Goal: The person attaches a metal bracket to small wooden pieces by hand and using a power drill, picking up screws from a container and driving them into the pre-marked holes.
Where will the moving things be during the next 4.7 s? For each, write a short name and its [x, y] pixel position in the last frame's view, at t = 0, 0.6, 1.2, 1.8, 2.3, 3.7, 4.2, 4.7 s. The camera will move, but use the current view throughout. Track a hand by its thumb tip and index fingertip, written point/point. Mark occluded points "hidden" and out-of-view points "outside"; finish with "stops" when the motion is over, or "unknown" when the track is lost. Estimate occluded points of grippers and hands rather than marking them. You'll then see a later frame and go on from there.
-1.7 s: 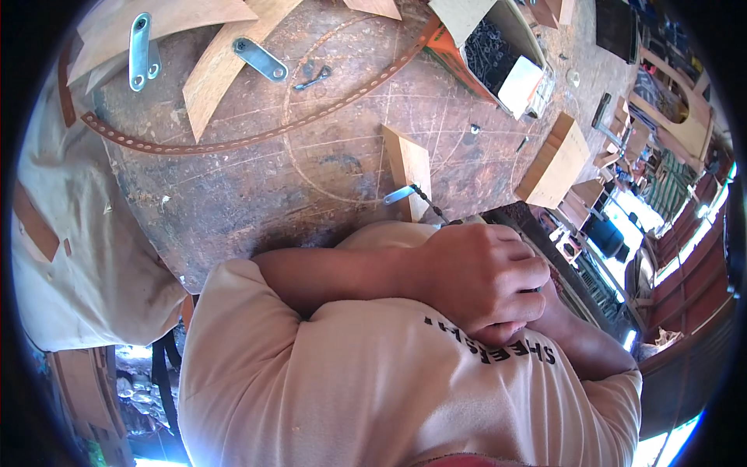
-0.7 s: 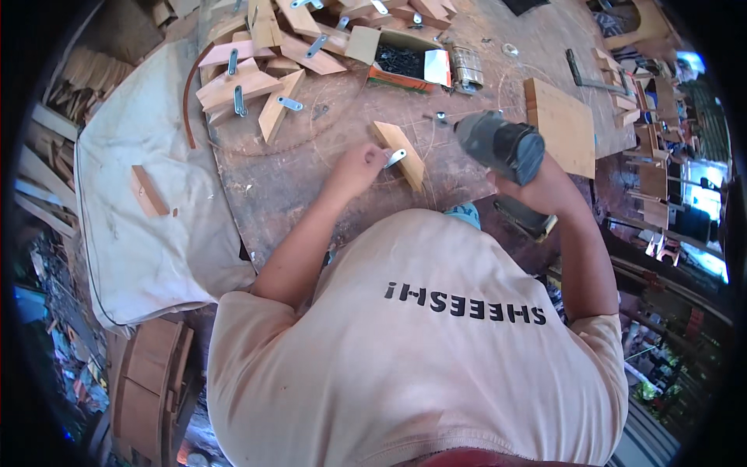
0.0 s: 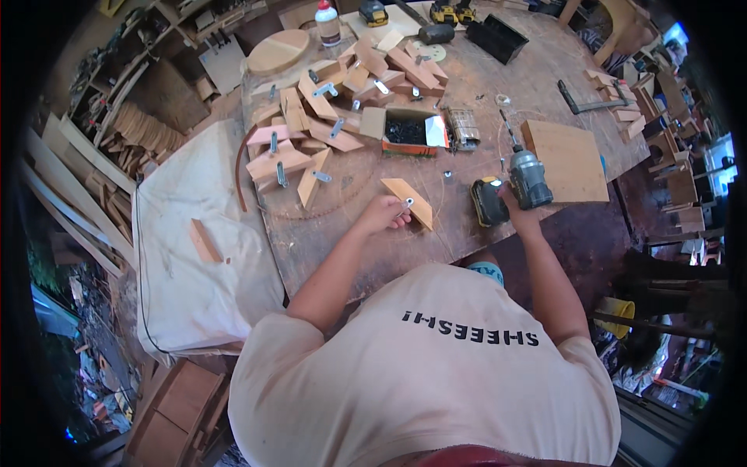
grey and yellow cordless drill: [522, 184] [509, 183] [501, 170] [519, 182] [527, 183] [528, 184] [526, 188] [518, 188]
tan angled wood piece with bracket: [410, 202] [372, 102] [390, 80] stops
pinkish angled wood piece: [205, 242] [205, 242] [205, 242] [205, 242] [205, 242] [202, 239] [384, 206] [400, 211]
left hand: [407, 201]/[405, 211] [373, 107]/[379, 108] [395, 120]/[396, 114] [381, 235]/[380, 220] [381, 229]/[378, 216] [204, 242]/[196, 245] [370, 224]/[370, 201] [393, 230]/[394, 211]
right hand: [502, 187]/[507, 180] [489, 184]/[498, 173] [478, 176]/[487, 165] [499, 183]/[500, 183] [508, 183]/[508, 178] [510, 195]/[517, 183] [503, 196]/[509, 185] [488, 207]/[492, 193]

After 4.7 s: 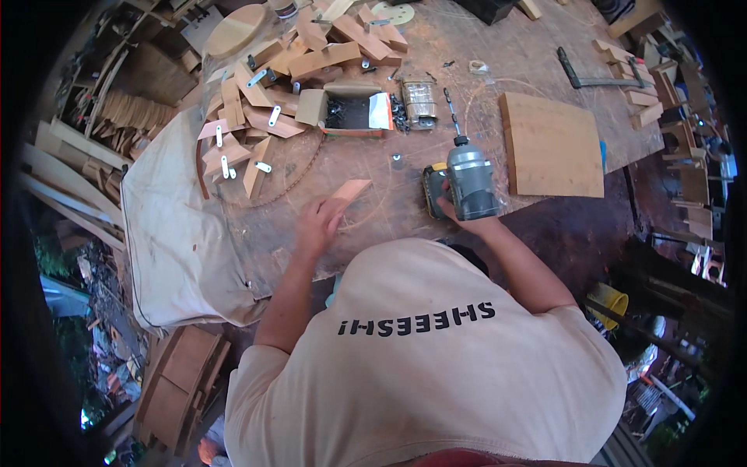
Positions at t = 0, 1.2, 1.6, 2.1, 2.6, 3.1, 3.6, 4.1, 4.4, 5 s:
pinkish angled wood piece: [347, 195] [363, 186] [358, 191] [356, 191] [358, 192] [355, 187] [360, 180] [365, 174] stops
flat metal bracket: hidden hidden hidden hidden hidden hidden [421, 112] [403, 158] [385, 175] [385, 175]
left hand: [339, 215]/[339, 196] [360, 198]/[360, 189] [351, 210]/[336, 186] [352, 209]/[338, 190] [354, 207]/[339, 190] [351, 201]/[336, 184] [362, 197]/[345, 186] [372, 188]/[354, 176] [382, 191]/[366, 173] [380, 194]/[363, 177]
right hand: [440, 196]/[446, 180] [431, 211]/[427, 185] [464, 180]/[452, 157] [424, 95]/[421, 91] [420, 118]/[421, 115] [429, 123]/[428, 122] [421, 108]/[419, 106] [400, 152]/[389, 151] [380, 173]/[382, 174] [377, 174]/[384, 166]

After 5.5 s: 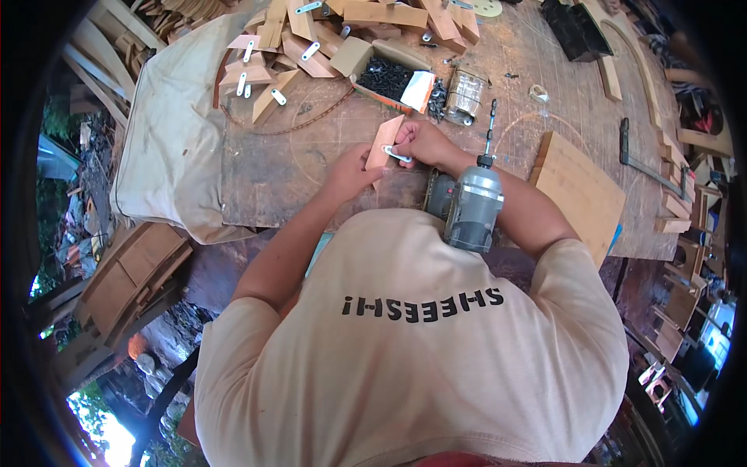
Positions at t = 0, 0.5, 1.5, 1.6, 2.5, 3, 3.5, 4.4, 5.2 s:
left hand: [383, 170]/[376, 148] [382, 156]/[376, 148] [381, 146]/[373, 146] [381, 146]/[373, 146] [381, 148]/[373, 147] [379, 149]/[373, 147] stops
right hand: [390, 148]/[399, 144] [390, 146]/[399, 144] [389, 143]/[404, 142] [389, 143]/[404, 144] [425, 125]/[428, 127] [437, 133]/[436, 128] [421, 142]/[420, 137] [450, 130]/[450, 126] [455, 117]/[455, 110]

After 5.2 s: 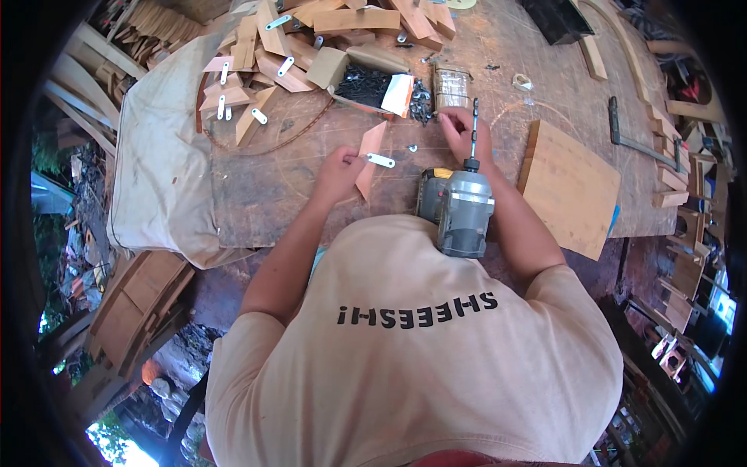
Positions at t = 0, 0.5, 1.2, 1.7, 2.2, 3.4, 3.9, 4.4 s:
grey and yellow cordless drill: [465, 211] [465, 211] [465, 211] [465, 211] [465, 211] [480, 209] [482, 211] [478, 200]
black screw: hidden hidden hidden [370, 81] [377, 130] [363, 136] [389, 157] [393, 166]
left hand: [362, 157]/[358, 154] [365, 160]/[360, 155] [362, 160]/[361, 153] [357, 156]/[354, 149] [381, 148]/[379, 140] [362, 138]/[369, 129] [377, 154]/[387, 146] [383, 167]/[391, 159]
right hand: [439, 117]/[439, 110] [381, 87]/[379, 86] [379, 86]/[377, 84] [379, 91]/[370, 77] [381, 130]/[376, 122] [462, 222]/[462, 199] [474, 237]/[467, 211] [475, 231]/[467, 206]

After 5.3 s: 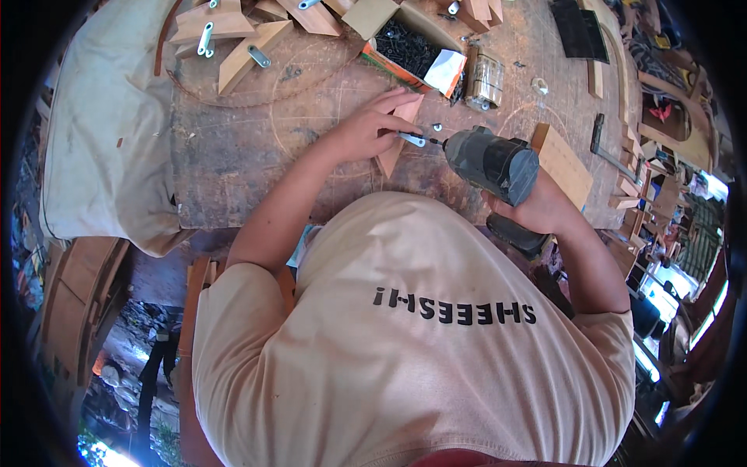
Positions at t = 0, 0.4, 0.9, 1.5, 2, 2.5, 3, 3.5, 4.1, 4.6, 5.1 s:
grey and yellow cordless drill: [493, 169] [491, 170] [492, 169] [515, 188] [520, 179] [524, 179] [531, 192] [529, 190] [528, 187] [503, 196] [490, 177]
left hand: [390, 132]/[418, 129] [390, 134]/[418, 131] [389, 134]/[417, 129] [512, 215]/[534, 131] [531, 203]/[540, 147] [529, 199]/[533, 150] [526, 201]/[534, 152] [524, 199]/[531, 150] [525, 194]/[533, 143] [470, 182]/[488, 117] [405, 141]/[408, 133]
right hand: [490, 199]/[480, 165] [487, 200]/[481, 169] [486, 200]/[481, 166] [498, 205]/[486, 173] [499, 211]/[489, 185] [503, 216]/[488, 185] [501, 226]/[496, 201] [500, 223]/[494, 199] [498, 214]/[492, 184] [490, 217]/[479, 189] [482, 205]/[479, 174]

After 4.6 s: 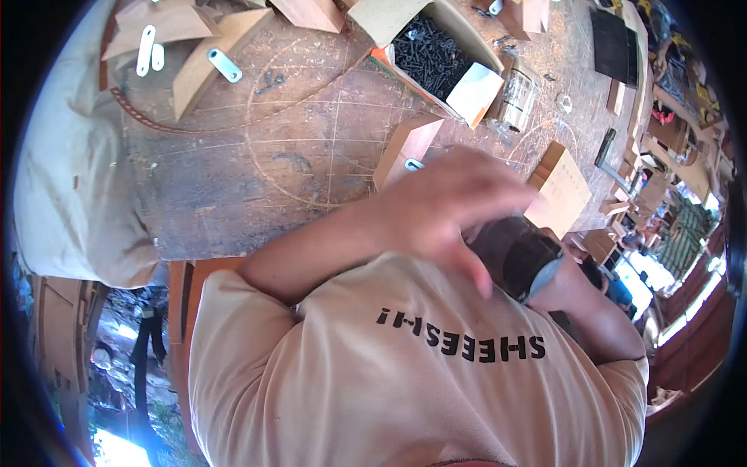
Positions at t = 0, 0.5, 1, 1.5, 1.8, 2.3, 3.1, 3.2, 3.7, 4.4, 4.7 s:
grey and yellow cordless drill: [514, 255] [505, 229] [498, 209] [506, 208] [508, 210] [508, 207] [503, 204] [507, 204] [511, 215] [502, 271] [500, 266]
pinkish angled wood piece: [405, 149] [408, 159] [404, 155] [405, 158] [406, 157] [405, 157] [408, 158] [409, 158] [410, 164] [409, 169] [392, 151]
flat metal bracket: [414, 166] [424, 169] [420, 164] [423, 168] [424, 166] [423, 167] [425, 167] [425, 168] [428, 174] [425, 173] [405, 150]
left hand: [491, 274]/[529, 198] [411, 161]/[416, 154] [411, 158]/[410, 147] [417, 160]/[412, 147] [416, 158]/[410, 148] [415, 157]/[412, 148] [416, 158]/[414, 149] [417, 159]/[415, 149] [422, 162]/[420, 152] [422, 173]/[444, 158] [399, 141]/[412, 134]
right hand: [498, 281]/[491, 247] [489, 255]/[492, 222] [487, 238]/[492, 222] [495, 240]/[504, 235] [496, 242]/[505, 236] [496, 237]/[502, 230] [495, 235]/[501, 219] [495, 237]/[500, 221] [496, 247]/[503, 228] [479, 277]/[491, 262] [479, 270]/[491, 259]

